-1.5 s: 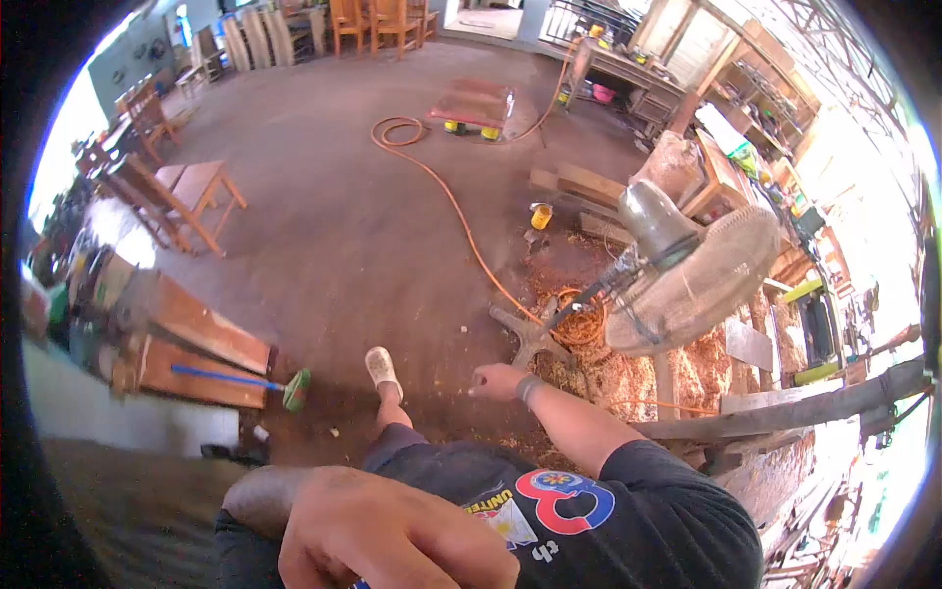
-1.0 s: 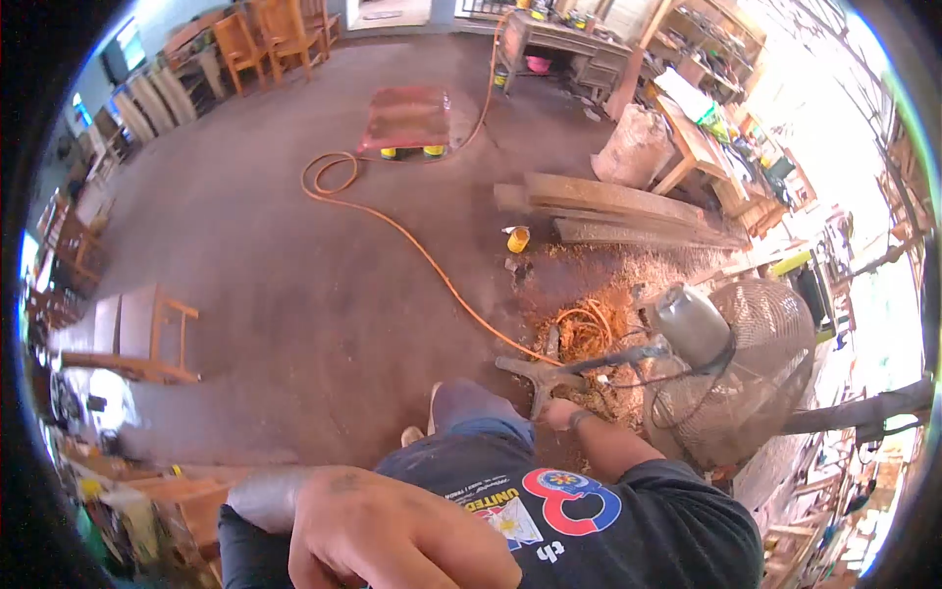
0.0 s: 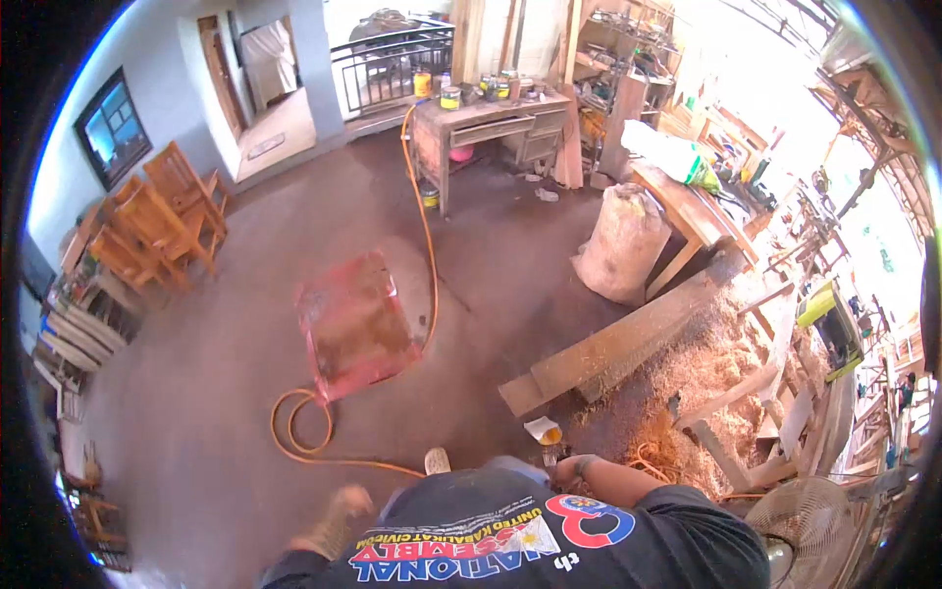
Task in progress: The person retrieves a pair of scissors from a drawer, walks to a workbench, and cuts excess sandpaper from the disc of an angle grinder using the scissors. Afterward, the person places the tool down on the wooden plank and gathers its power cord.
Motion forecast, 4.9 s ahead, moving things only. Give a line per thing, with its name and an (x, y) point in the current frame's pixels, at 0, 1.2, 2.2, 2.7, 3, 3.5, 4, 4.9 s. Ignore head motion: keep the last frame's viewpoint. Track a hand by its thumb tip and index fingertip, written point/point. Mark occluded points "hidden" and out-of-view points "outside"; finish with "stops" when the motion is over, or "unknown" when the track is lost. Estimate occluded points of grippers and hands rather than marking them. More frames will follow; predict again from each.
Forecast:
left hand: (371, 510)/(370, 511) (470, 174)/(463, 177) (544, 136)/(540, 139) (535, 141)/(530, 143) (536, 140)/(529, 144) (527, 141)/(521, 148) (528, 142)/(522, 148) (537, 146)/(527, 142)
right hand: (548, 482)/(548, 478) (564, 211)/(568, 218) (570, 142)/(572, 146) (559, 138)/(564, 138) (555, 135)/(558, 137) (549, 136)/(551, 142) (548, 148)/(545, 156) (546, 150)/(539, 151)

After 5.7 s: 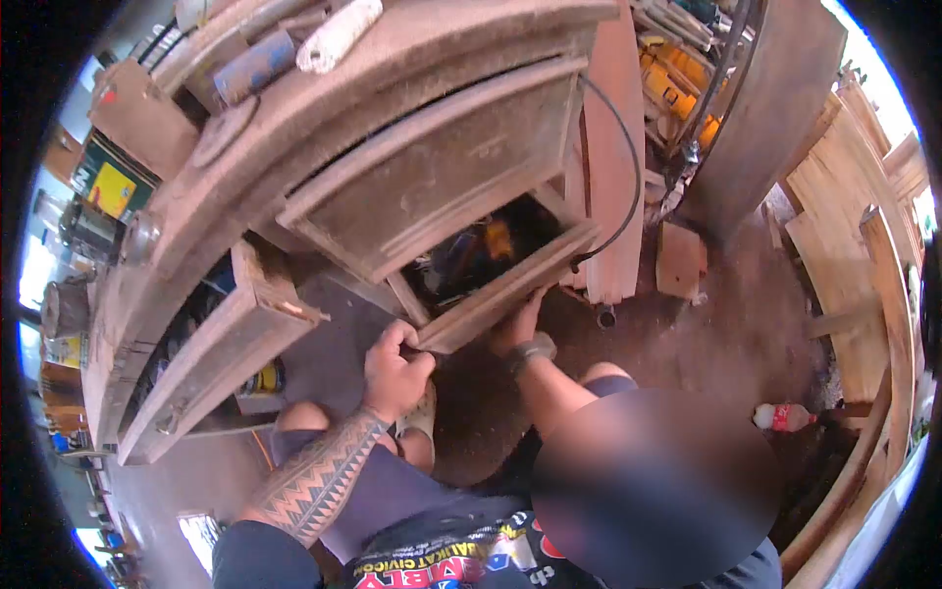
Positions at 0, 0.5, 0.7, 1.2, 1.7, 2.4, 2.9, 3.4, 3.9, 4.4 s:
black-handled scissors: hidden hidden hidden hidden hidden hidden (435, 297) (416, 343) (432, 403) (476, 369)
wooden drawer with dark tools: (489, 268) (433, 279) (462, 288) (465, 290) (470, 292) (477, 286) stops
left hand: (420, 354)/(410, 342) (440, 358)/(418, 340) (449, 361)/(441, 340) (447, 376)/(443, 347) (395, 381)/(387, 343) (450, 435)/(429, 423) (422, 339)/(403, 299) (436, 339)/(443, 339) (438, 407)/(448, 375) (481, 388)/(487, 360)
right hand: (544, 284)/(510, 275) (579, 298)/(595, 277) (549, 300)/(546, 257) (544, 310)/(554, 283) (547, 302)/(551, 276) (446, 336)/(485, 329) (451, 316)/(452, 298) (388, 182)/(379, 127) (390, 168)/(394, 130) (393, 164)/(417, 123)

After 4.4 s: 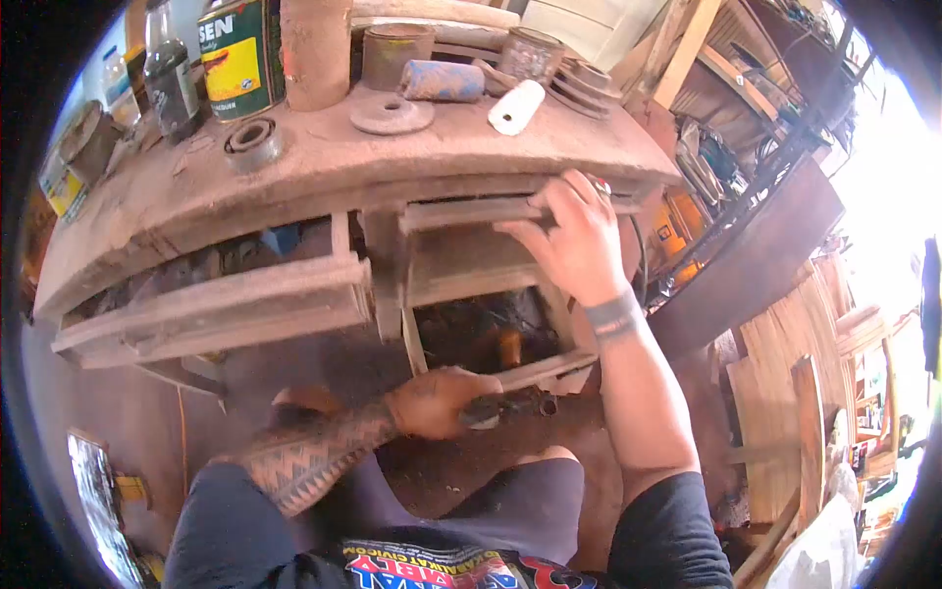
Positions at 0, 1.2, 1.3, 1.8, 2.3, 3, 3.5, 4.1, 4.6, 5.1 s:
black-handled scissors: (486, 406) (496, 476) (496, 466) (515, 415) (562, 466) (575, 422) (587, 423) (577, 401) (585, 417) (584, 422)
wooden drawer with plastic bags: (493, 240) (533, 316) stops
black cable with end fittings: (643, 258) (751, 283) (765, 314) (740, 383) (671, 452) (573, 473) (544, 475) (533, 479) (538, 471) (539, 469)
left hand: (486, 422)/(496, 402) (489, 480)/(497, 471) (498, 475)/(509, 464) (540, 429)/(534, 442) (579, 459)/(575, 465) (604, 434)/(606, 433) (604, 434)/(603, 431) (599, 419)/(598, 423) (614, 431)/(611, 432) (603, 431)/(600, 435)
right hand: (510, 229)/(544, 211) (747, 268)/(738, 294) (768, 297)/(755, 325) (766, 369)/(742, 388) (705, 405)/(696, 417) (644, 425)/(653, 411) (623, 432)/(624, 432) (623, 437)/(626, 413) (621, 430)/(615, 418) (616, 421)/(615, 426)

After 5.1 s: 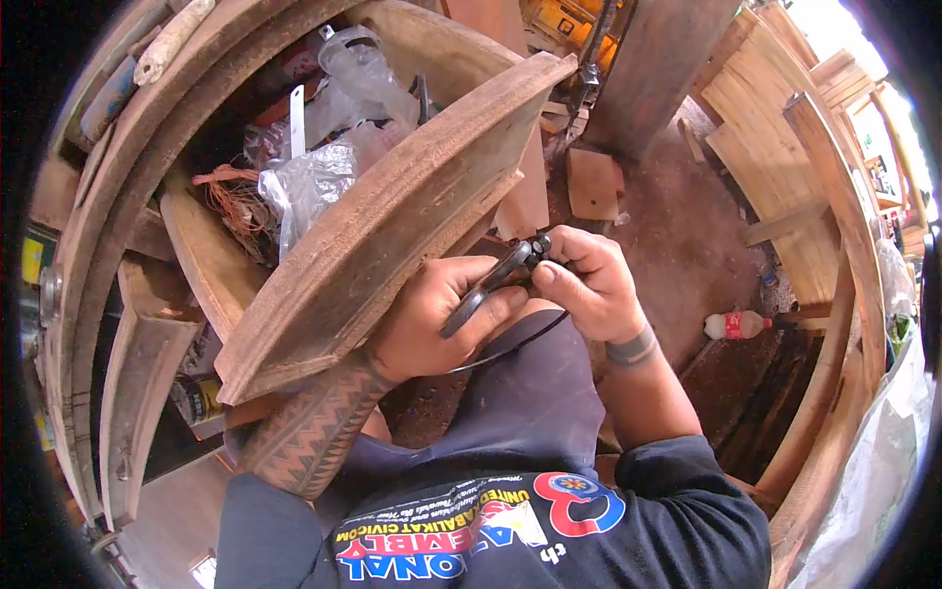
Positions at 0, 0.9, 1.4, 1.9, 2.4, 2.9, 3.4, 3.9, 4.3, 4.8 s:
black-handled scissors: (483, 293) (484, 315) (480, 294) (475, 281) (472, 278) (489, 324) (460, 261) (460, 259) (457, 252) (466, 239)
black cable with end fittings: (497, 356) (541, 272) (529, 302) (497, 336) (486, 373) (497, 390) (482, 359) (488, 343) (487, 380) (481, 456)
left hand: (516, 295)/(520, 298) (520, 321)/(518, 305) (501, 297)/(498, 294) (508, 298)/(514, 285) (511, 298)/(514, 288) (509, 312)/(513, 293) (487, 295)/(495, 292) (491, 295)/(501, 283) (492, 287)/(500, 270) (491, 278)/(504, 285)
right hand: (533, 269)/(543, 273) (522, 307)/(512, 264) (528, 268)/(549, 272) (545, 312)/(533, 261) (539, 315)/(539, 272) (520, 269)/(536, 267) (537, 264)/(529, 249) (542, 264)/(532, 249) (546, 246)/(540, 244) (538, 212)/(535, 236)

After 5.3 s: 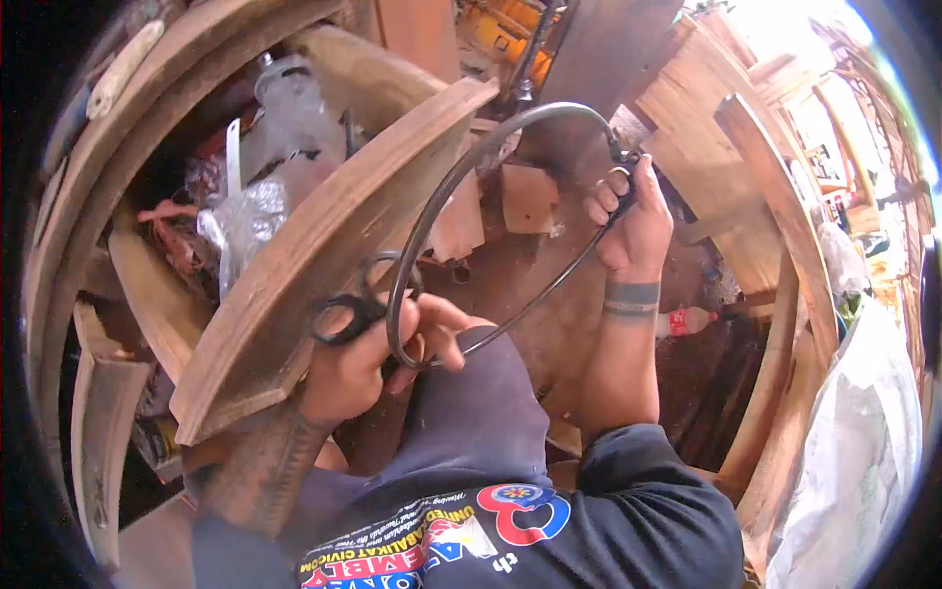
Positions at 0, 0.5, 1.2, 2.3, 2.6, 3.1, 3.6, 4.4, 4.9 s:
black-handled scissors: (365, 303) (295, 370) hidden hidden hidden hidden (215, 232) hidden (238, 449)
wooden drawer with plastic bags: (287, 236) (287, 236) (287, 236) (287, 236) (287, 236) (287, 236) (287, 236) (221, 193) (244, 147)
black cable with end fittings: (400, 331) (290, 307) (325, 332) (219, 337) hidden hidden (312, 82) hidden hidden
left hand: (406, 293)/(460, 324) (391, 362)/(411, 359) unknown
right hand: (649, 159)/(629, 164) (553, 263)/(544, 259) (541, 264)/(533, 260) (484, 265)/(477, 267) (664, 149)/(647, 142) (394, 2)/outside (348, 86)/(332, 73) (150, 183)/(148, 103) (409, 148)/(436, 151)

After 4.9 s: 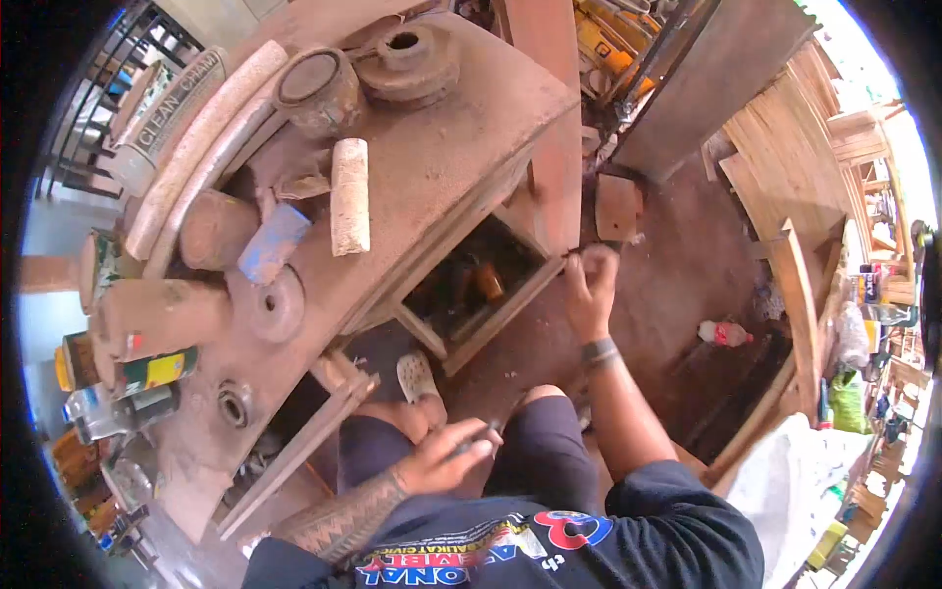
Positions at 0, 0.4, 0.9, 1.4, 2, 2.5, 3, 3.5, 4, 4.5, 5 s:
black-handled scissors: (474, 439) (518, 508) outside outside outside outside outside outside outside outside outside
left hand: (490, 452)/(495, 441) (500, 537)/(494, 529) outside unknown
right hand: (570, 258)/(583, 255) (511, 526)/(497, 500) outside outside outside outside outside outside outside outside outside

